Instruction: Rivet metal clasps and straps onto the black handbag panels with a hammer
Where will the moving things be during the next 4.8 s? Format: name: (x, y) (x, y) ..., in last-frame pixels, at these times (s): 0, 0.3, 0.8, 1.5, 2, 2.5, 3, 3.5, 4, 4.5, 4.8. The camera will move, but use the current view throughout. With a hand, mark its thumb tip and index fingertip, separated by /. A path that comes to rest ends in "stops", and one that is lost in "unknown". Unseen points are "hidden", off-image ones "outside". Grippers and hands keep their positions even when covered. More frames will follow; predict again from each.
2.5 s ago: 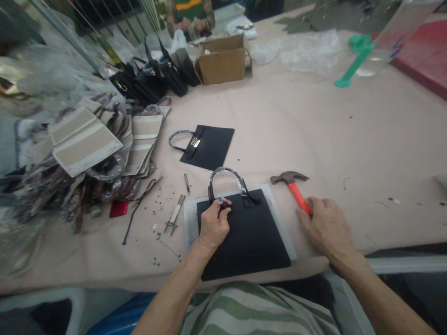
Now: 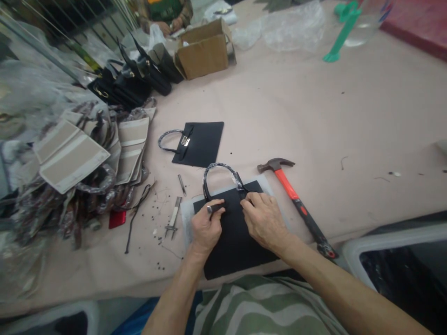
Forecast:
claw hammer with orange and black handle: (294, 197) (294, 197) (294, 197) (293, 196) (296, 188) (294, 190) (291, 193) stops
flat dark steel slot punch: (215, 207) (210, 203) (216, 201) (223, 196) (227, 194) (227, 193) (226, 194) (226, 195) (159, 186) (147, 205) (147, 216)
left hand: (217, 205)/(219, 202) (217, 205)/(217, 201) (222, 202)/(224, 199) (227, 201)/(230, 198) (227, 201)/(232, 199) (228, 202)/(232, 199) (228, 202)/(232, 200) (229, 201)/(232, 199) (166, 189)/(167, 187) (158, 208)/(158, 209) (180, 187)/(178, 194)
right hand: (246, 209)/(243, 208) (246, 209)/(242, 208) (245, 209)/(242, 208) (281, 195)/(281, 189) (285, 187)/(292, 200) unknown

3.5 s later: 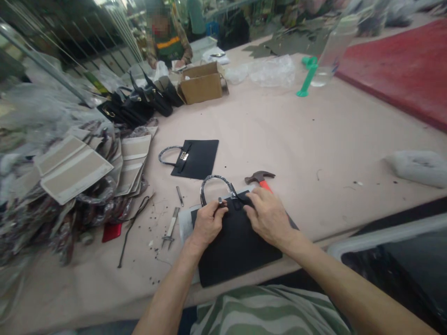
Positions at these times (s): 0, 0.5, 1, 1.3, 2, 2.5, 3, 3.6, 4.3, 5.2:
claw hammer with orange and black handle: (276, 202) (276, 202) (276, 202) (276, 202) (276, 202) (276, 202) (276, 202) (276, 206) (276, 185) (269, 201)
flat dark steel slot punch: (221, 203) (159, 196) (143, 216) (143, 227) stops
thin round metal hole punch: (180, 195) (180, 195) (180, 195) (180, 195) (195, 202) (213, 206) (217, 204) stops
left hand: (224, 208)/(226, 205) (166, 197)/(167, 196) (155, 218)/(155, 219) (177, 197)/(175, 204) (196, 199)/(197, 200) (213, 205)/(215, 206) (216, 206)/(220, 207) (220, 208)/(223, 208) stops
right hand: (248, 207)/(247, 200) (235, 218)/(234, 211) (234, 215)/(233, 207) (234, 216)/(233, 208) (236, 217)/(235, 213) (236, 216)/(236, 214) (237, 217)/(236, 214) (277, 205)/(280, 207) (260, 194)/(270, 205) (266, 207)/(274, 215)

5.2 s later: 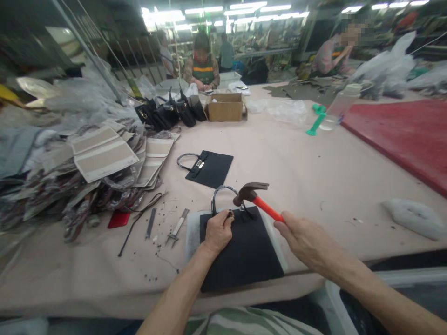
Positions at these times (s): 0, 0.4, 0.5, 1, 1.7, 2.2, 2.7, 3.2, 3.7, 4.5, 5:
claw hammer with orange and black handle: (279, 219) (286, 220) (289, 225) stops
black handbag panel with metal clasp: (211, 169) (211, 169) (211, 169) (211, 169) (211, 169) (211, 169) (211, 169) (216, 167) (221, 188) (235, 247) (236, 250)
thin round metal hole punch: (230, 214) (230, 213) (231, 214) (205, 200) (185, 203) stops
left hand: (231, 218)/(235, 219) (233, 217)/(235, 217) (232, 217)/(235, 218) (206, 199)/(207, 201) (220, 209)/(216, 209) unknown
right hand: (278, 223)/(284, 232) (276, 221)/(274, 216) (259, 227)/(256, 221) (243, 235)/(240, 228) (262, 227)/(261, 230) unknown

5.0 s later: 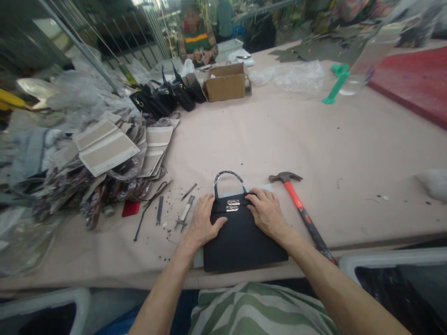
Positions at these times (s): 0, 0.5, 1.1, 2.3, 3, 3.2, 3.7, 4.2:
two-pronged metal tool with white wrap: (185, 213) (185, 213) hidden (171, 203) (169, 215) (171, 214) (169, 213) (168, 211)
left hand: (221, 212)/(218, 198) (222, 210)/(218, 196) (197, 206)/(198, 198) (180, 204)/(175, 202) (179, 216)/(175, 210) (181, 215)/(179, 209) stops
right hand: (250, 205)/(246, 199) (248, 205)/(245, 197) (226, 218)/(223, 212) (220, 224)/(216, 219) (220, 224)/(216, 219) (220, 225)/(215, 220) (219, 224)/(213, 218) (219, 222)/(213, 217)

